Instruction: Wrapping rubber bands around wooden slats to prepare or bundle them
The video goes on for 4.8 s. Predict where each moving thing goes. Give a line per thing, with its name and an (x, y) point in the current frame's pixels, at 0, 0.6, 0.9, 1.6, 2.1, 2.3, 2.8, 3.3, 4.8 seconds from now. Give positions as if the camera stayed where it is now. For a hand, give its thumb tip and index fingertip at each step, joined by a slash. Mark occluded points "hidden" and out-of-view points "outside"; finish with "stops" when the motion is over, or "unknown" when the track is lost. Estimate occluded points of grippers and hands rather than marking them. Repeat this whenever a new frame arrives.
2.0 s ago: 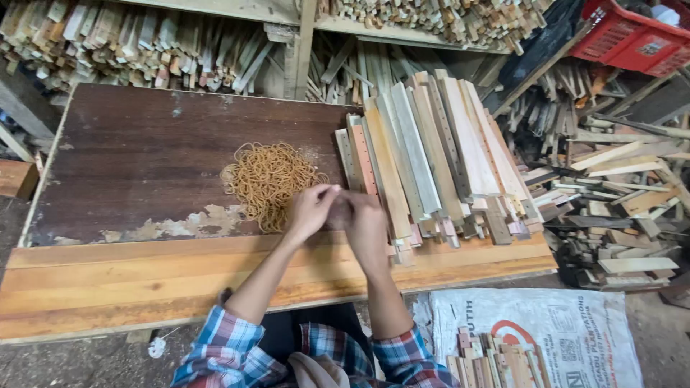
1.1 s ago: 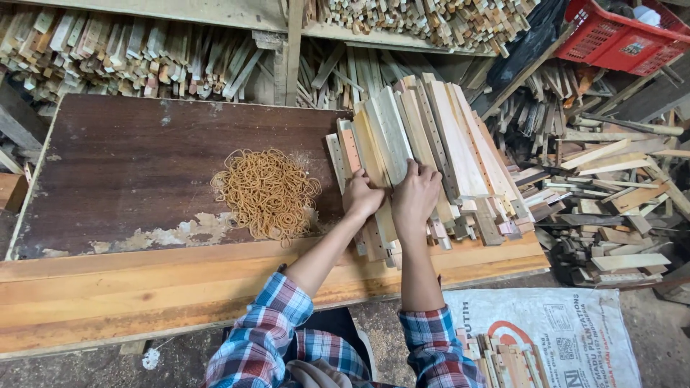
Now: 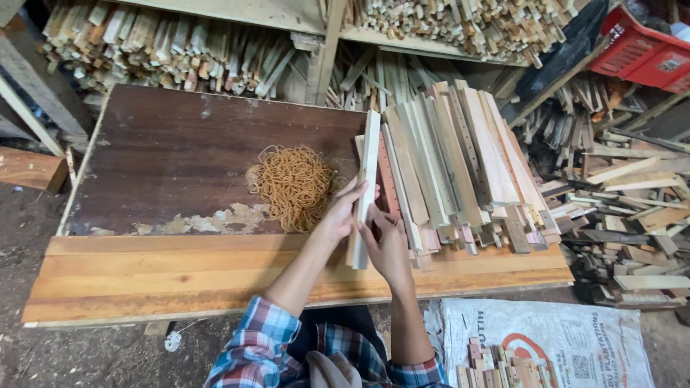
pale wooden slat bundle: (364, 189) (254, 236) (250, 245) (247, 248) (251, 248) (255, 235) (258, 234) (260, 240) (260, 232)
tan rubber band: hidden hidden hidden hidden (340, 206) (322, 231) (327, 230) (321, 221) (317, 231)
left hand: (369, 186)/(362, 175) (265, 254)/(274, 227) (284, 258)/(288, 237) (306, 254)/(302, 236) (308, 255)/(302, 239) (306, 238)/(302, 224) (309, 236)/(303, 224) (318, 248)/(316, 227) (314, 251)/(310, 220)
right hand: (359, 227)/(369, 211) (339, 214)/(335, 203) (333, 224)/(331, 215) (324, 229)/(326, 220) (340, 208)/(337, 204) (317, 229)/(315, 222) (346, 220)/(343, 228) (319, 232)/(320, 211) (315, 248)/(313, 223)

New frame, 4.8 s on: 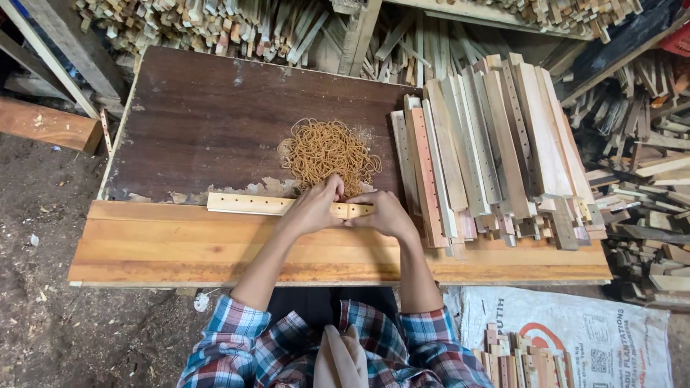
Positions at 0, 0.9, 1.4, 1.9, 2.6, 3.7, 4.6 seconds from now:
pale wooden slat bundle: (291, 207) (342, 146) (300, 179) (274, 190) (274, 190) (285, 176) (285, 180)
tan rubber band: (347, 209) hidden hidden (220, 194) (219, 195) (231, 188) (228, 193)
tan rubber band: hidden hidden hidden hidden (360, 148) (370, 168) (340, 166)
left hand: (343, 228)/(340, 197) (355, 184)/(345, 163) (282, 202)/(295, 179) (335, 198)/(331, 184) (341, 200)/(329, 186) (344, 181)/(343, 165) (344, 183)/(347, 162)
right hand: (345, 226)/(344, 201) (347, 198)/(344, 201) (397, 153)/(388, 143) (358, 175)/(354, 170) (359, 147)/(361, 147) (378, 169)/(377, 166) (376, 218)/(343, 247)

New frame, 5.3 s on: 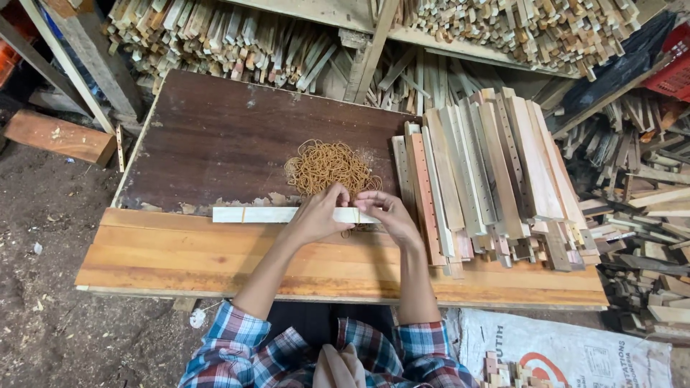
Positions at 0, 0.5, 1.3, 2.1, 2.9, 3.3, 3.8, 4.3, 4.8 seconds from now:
pale wooden slat bundle: (296, 216) (293, 222) (324, 171) (171, 131) (159, 123) stops
pink and tan wooden slat bundle: (427, 198) (427, 198) (427, 198) (427, 198) (427, 198) (419, 182) (422, 182) (416, 189) (418, 187)
tan rubber band: (243, 214) (243, 216) (316, 119) (180, 91) (173, 79) stops
tan rubber band: (358, 213) (345, 219) (332, 231) (161, 170) (147, 162) stops
left hand: (349, 231)/(344, 204) (345, 245)/(346, 213) (332, 213)/(322, 194) (156, 150)/(159, 138) (310, 148)/(306, 132) (420, 201)/(411, 187) (423, 204)/(409, 186) (417, 201)/(407, 184) (417, 192)/(407, 180)
right hand: (356, 211)/(356, 195) (340, 228)/(338, 224) (331, 213)/(333, 197) (164, 150)/(174, 141) (320, 173)/(321, 159) (435, 214)/(439, 203) (437, 216)/(441, 202) (437, 211)/(448, 191) (430, 210)/(439, 196)

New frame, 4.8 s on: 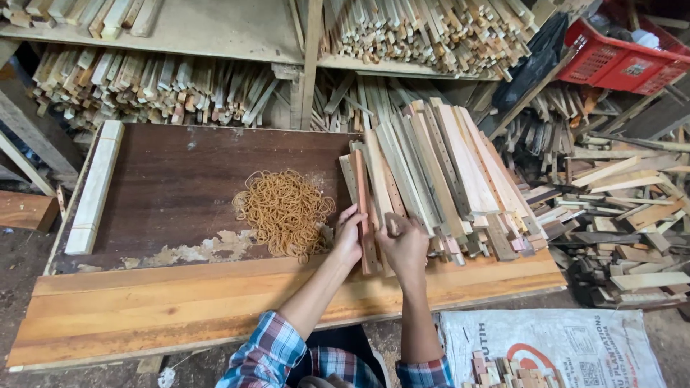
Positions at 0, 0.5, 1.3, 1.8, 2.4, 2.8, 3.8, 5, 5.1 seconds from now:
pink and tan wooden slat bundle: (367, 210) (364, 207) (239, 235) (220, 242) (224, 241) (226, 244) (241, 231) (241, 243) (242, 242)
tan rubber band: hidden hidden hidden hidden hidden (328, 201) (322, 219) (304, 218) (305, 224)
left hand: (367, 215)/(358, 204) (372, 211)/(357, 196) (218, 254)/(234, 227) (285, 239)/(279, 225) (287, 237)/(282, 225) (277, 237)/(271, 231) (289, 227)/(285, 214) (297, 242)/(297, 217) (297, 248)/(293, 225)
right hand: (381, 231)/(387, 216) (372, 251)/(373, 237) (318, 206)/(318, 199) (307, 206)/(301, 203) (302, 208)/(299, 205) (323, 200)/(322, 195) (322, 216)/(331, 215) (308, 226)/(303, 218) (303, 224)/(303, 228)

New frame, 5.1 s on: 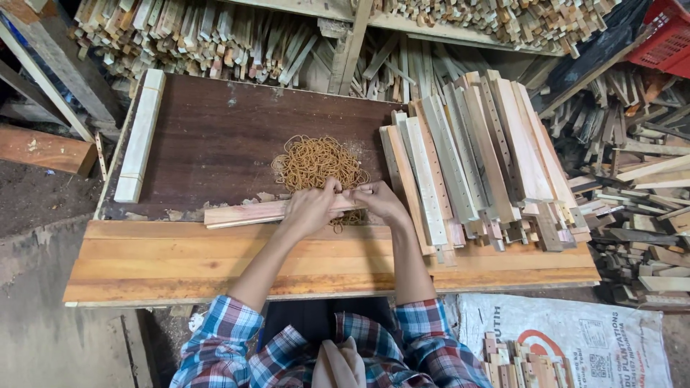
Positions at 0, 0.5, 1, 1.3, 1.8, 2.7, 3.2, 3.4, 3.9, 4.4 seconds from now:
pink and tan wooden slat bundle: (286, 208) (285, 192) (317, 147) (338, 144) (286, 175) (270, 193) (269, 195) (269, 195) (274, 189) (276, 190)
tan rubber band: (347, 195) hidden hidden hidden hidden (210, 208) stops
tan rubber band: hidden hidden hidden hidden hidden hidden (347, 151) (353, 147) (351, 176) (359, 175)
left hand: (336, 218)/(334, 194) (326, 215)/(343, 190) (350, 179)/(336, 169) (350, 185)/(332, 162) (269, 198)/(270, 175) (328, 192)/(322, 175) (323, 196)/(320, 182) (324, 196)/(320, 182) (330, 186)/(326, 172) (333, 186)/(329, 172)
right hand: (347, 195)/(346, 199) (344, 209)/(343, 215) (348, 198)/(343, 205) (354, 184)/(344, 197) (368, 155)/(372, 146) (353, 168)/(347, 163) (348, 154)/(346, 152) (353, 148)/(352, 144) (336, 176)/(345, 165) (375, 168)/(364, 171)

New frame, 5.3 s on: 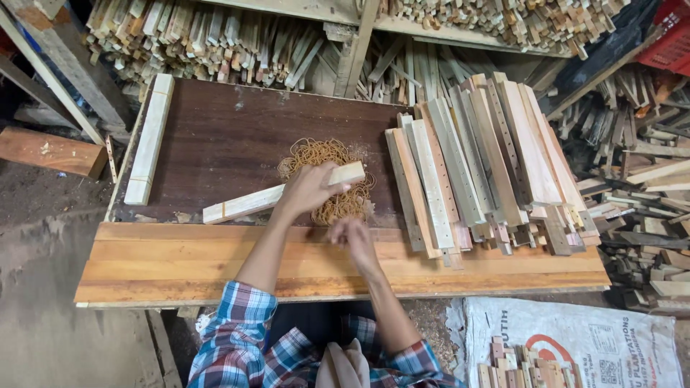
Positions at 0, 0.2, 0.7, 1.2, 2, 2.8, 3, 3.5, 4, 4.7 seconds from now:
pink and tan wooden slat bundle: (284, 194) (284, 197) (286, 206) (287, 214) (217, 148) (167, 128) (165, 129) (164, 138) stops
white and orange wooden slats: (426, 190) (426, 190) (426, 190) (426, 190) (426, 190) (426, 190) (426, 190) (426, 190) (415, 184) (410, 183)
tan rubber band: (223, 211) (223, 212) (226, 216) (227, 215) (213, 98) (171, 84) stops
tan rubber band: (343, 175) (344, 181) (351, 194) (347, 209) hidden hidden hidden (155, 180) stops
left hand: (343, 190)/(340, 176) (345, 193)/(340, 180) (339, 216)/(338, 182) (338, 228)/(341, 191) (217, 184)/(225, 171) (157, 168)/(155, 156) (156, 169)/(149, 154) (316, 191)/(325, 188) (414, 210)/(403, 193) (408, 192)/(405, 195)
right hand: (351, 214)/(334, 235) (382, 198)/(366, 185) (351, 185)/(351, 190) (341, 222)/(339, 205) (215, 183)/(226, 166) (174, 181)/(174, 163) (172, 185)/(174, 165) (342, 202)/(345, 189) (422, 225)/(429, 207) (406, 215)/(412, 218)

